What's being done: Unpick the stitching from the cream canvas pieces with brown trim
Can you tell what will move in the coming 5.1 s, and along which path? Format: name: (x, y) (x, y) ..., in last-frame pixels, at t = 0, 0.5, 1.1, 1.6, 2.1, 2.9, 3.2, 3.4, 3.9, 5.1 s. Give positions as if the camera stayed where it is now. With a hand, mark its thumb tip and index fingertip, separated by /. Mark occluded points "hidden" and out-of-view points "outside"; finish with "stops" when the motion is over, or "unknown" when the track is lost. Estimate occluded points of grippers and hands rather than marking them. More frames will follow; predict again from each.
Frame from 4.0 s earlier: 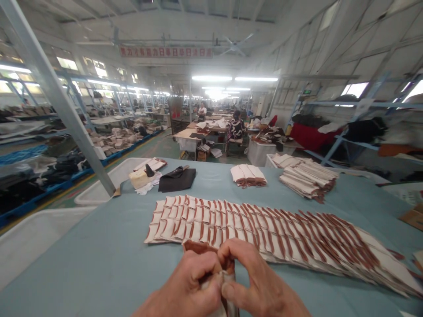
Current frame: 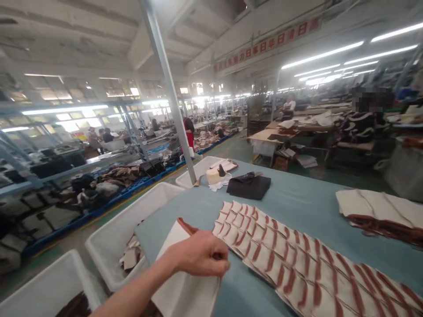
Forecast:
cream canvas piece with brown trim: (185, 277) (202, 290) stops
left hand: (222, 269)/(216, 274) (264, 297)/(262, 294) outside outside outside outside outside (283, 311)/(266, 308) (288, 296)/(281, 310) outside

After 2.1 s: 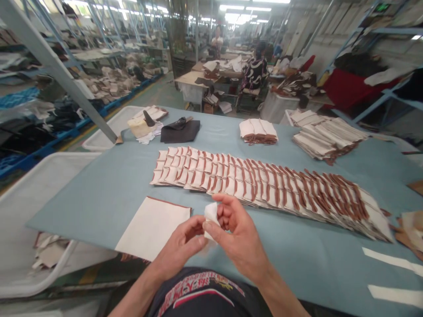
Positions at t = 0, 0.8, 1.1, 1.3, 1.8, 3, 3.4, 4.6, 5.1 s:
bunch of white fabric strips: (211, 220) (214, 233) (209, 224) (208, 235) (222, 237) (220, 220) (227, 223) hidden hidden
white fabric strip: hidden hidden hidden hidden hidden hidden hidden (257, 175) (260, 145)
left hand: (211, 237)/(217, 231) (212, 228)/(203, 236) (206, 211)/(197, 219) (206, 196)/(197, 202) (212, 190)/(209, 201) (223, 217)/(222, 228) (228, 224)/(225, 242) unknown
right hand: (206, 221)/(212, 200) (220, 231)/(219, 210) (219, 238)/(215, 222) (211, 239)/(213, 255) (222, 219)/(219, 229) (223, 222)/(222, 213) (232, 208)/(230, 222) (262, 149)/(264, 150) (272, 134)/(270, 139)

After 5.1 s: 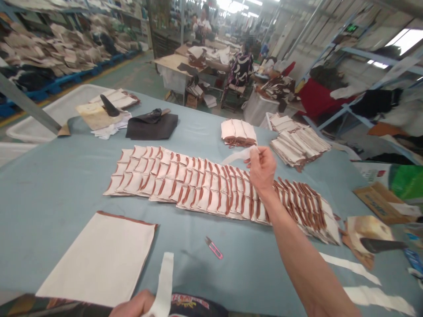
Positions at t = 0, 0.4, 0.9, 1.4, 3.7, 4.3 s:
bunch of white fabric strips: hidden hidden (181, 270) (175, 312) hidden (166, 275)
white fabric strip: (238, 156) (211, 187) (212, 193) stops
right hand: (251, 151)/(248, 154) (213, 208)/(215, 206) (206, 278)/(203, 270) (182, 316)/(173, 310) (185, 203)/(185, 204) (193, 268)/(187, 262)

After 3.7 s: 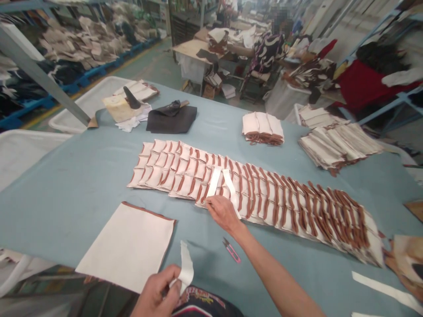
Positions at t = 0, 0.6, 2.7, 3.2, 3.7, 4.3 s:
bunch of white fabric strips: hidden (198, 297) hidden hidden (203, 245) (212, 291)
white fabric strip: hidden hidden (260, 167) (252, 175) (246, 184) (247, 195)
right hand: (206, 203)/(205, 204) (227, 292)/(222, 287) (283, 137)/(282, 138) (264, 162)/(260, 166) (252, 208)/(250, 210) (234, 312)/(233, 308)

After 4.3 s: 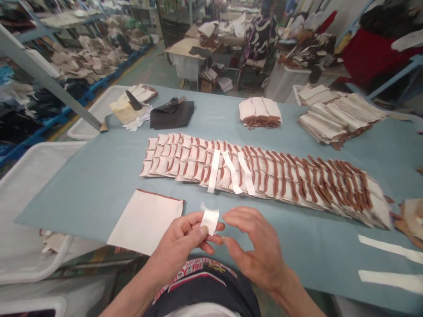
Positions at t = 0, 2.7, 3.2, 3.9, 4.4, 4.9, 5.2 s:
bunch of white fabric strips: (210, 221) (194, 232) (199, 227) (209, 218) (209, 233) (212, 233) (212, 256)
white fabric strip: hidden (256, 128) (268, 138) (263, 172) (264, 180) stops
left hand: (217, 226)/(222, 226) (196, 236)/(193, 250) unknown
right hand: (227, 232)/(224, 224) (268, 98)/(262, 109) (291, 108)/(284, 115) (275, 178)/(275, 180) (220, 218)/(202, 233) (211, 233)/(197, 238) (210, 250)/(211, 272)

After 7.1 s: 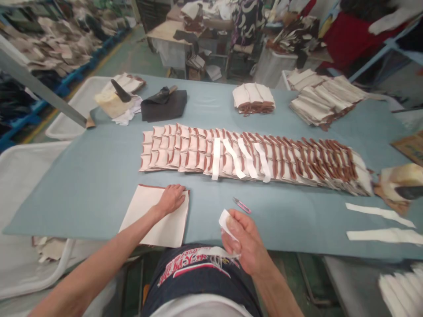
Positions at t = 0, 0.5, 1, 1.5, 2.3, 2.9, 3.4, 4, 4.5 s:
cream canvas piece with brown trim: (156, 216) (160, 218) (182, 214) (220, 237) (217, 242) (217, 236) (215, 227) (204, 225) (215, 231)
bunch of white fabric strips: (228, 227) (273, 255) (274, 256) (252, 242) (242, 241) (240, 232) (238, 222) (224, 224) (221, 236)
left hand: (188, 197)/(187, 191) (191, 198)/(184, 202) (185, 196)/(185, 207) (219, 218)/(210, 230) (224, 230)/(210, 254) (224, 222)/(214, 246) (231, 226)/(229, 232) (215, 226)/(222, 233) (211, 224)/(210, 234)
right hand: (227, 217)/(226, 230) (274, 224)/(250, 233) (267, 219)/(261, 238) (232, 233)/(234, 248) (238, 238)/(243, 253) (235, 228)/(245, 243) (231, 218)/(239, 232) (225, 212)/(237, 229) (220, 208)/(226, 232)

